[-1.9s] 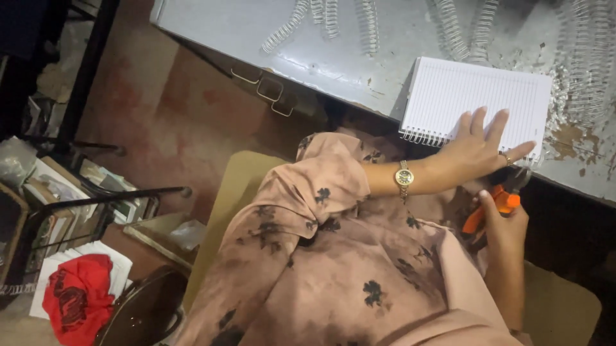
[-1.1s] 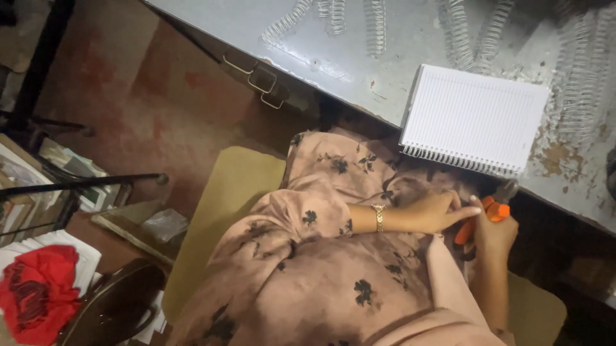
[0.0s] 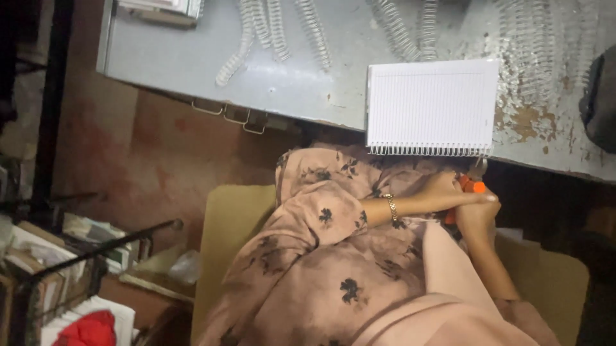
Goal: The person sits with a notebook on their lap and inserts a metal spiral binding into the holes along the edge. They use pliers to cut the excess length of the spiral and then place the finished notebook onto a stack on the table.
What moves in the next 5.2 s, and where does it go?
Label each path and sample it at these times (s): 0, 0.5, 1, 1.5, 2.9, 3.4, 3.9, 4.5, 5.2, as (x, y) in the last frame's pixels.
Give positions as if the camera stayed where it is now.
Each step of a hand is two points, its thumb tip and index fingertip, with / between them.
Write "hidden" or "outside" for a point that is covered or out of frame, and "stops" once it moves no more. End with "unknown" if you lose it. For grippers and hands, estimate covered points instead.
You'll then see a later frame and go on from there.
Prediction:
white spiral-bound notebook: (432, 108) (432, 108) (432, 108) (432, 108) (424, 130) (425, 129) (422, 128) (421, 128) (443, 137)
orange-handled cutting pliers: (472, 185) (462, 190) (469, 189) (542, 194) (589, 111) stops
left hand: (490, 205)/(460, 197) (486, 213)/(461, 203) (494, 211)/(470, 187) (400, 188)/(404, 169) (390, 161)/(381, 161) (388, 165)/(377, 162) (387, 163)/(375, 160) (348, 171)/(384, 147) (387, 154)/(399, 146)
right hand: (457, 182)/(463, 191) (445, 191)/(447, 196) (452, 186)/(456, 190) (539, 210)/(554, 186) (384, 174)/(380, 177) (384, 172)/(382, 180) (396, 175)/(390, 178) (461, 159)/(456, 162) (513, 169)/(469, 156)

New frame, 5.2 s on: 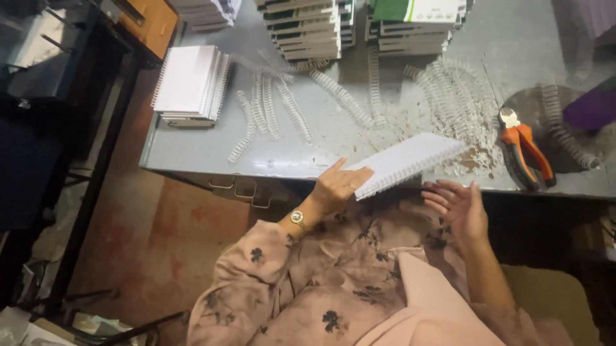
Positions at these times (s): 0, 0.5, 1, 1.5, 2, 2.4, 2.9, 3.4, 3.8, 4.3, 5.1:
white spiral-bound notebook: (404, 163) (388, 167) (391, 183) (395, 184) (399, 184) (399, 182) (403, 186) (404, 189) (410, 194) (411, 199) (416, 205)
left hand: (364, 180)/(372, 174) (348, 178)/(348, 189) (357, 199)/(360, 210) (353, 197)/(353, 192) (358, 199)/(359, 195) (355, 219)/(361, 216) (358, 212)/(364, 211) (357, 204)/(361, 207) (371, 208)/(376, 204) (371, 198)/(376, 198) (364, 190)/(366, 187)
right hand: (472, 184)/(439, 183) (396, 197)/(411, 182) (402, 201)/(418, 189) (407, 204)/(414, 194) (417, 205)/(421, 201) (405, 207)/(418, 195) (406, 208)/(419, 197) (410, 210)/(421, 198) (417, 214)/(428, 202) (419, 216)/(426, 203) (433, 221)/(435, 205)

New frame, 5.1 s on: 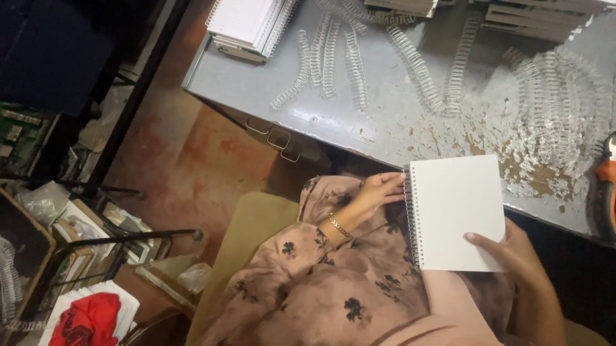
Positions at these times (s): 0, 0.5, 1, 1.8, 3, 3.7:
white spiral-bound notebook: (456, 213) (456, 212) (473, 204) (463, 194) (422, 179) (391, 119)
left hand: (404, 179)/(407, 176) (407, 170)/(414, 175) (432, 175)/(432, 151) (400, 169)/(409, 172) (363, 192)/(372, 165) (352, 166)/(344, 142)
right hand: (469, 236)/(477, 218) (466, 236)/(474, 216) (491, 227)/(498, 205) (494, 216)/(479, 223) (443, 205)/(452, 186) (406, 162)/(433, 133)

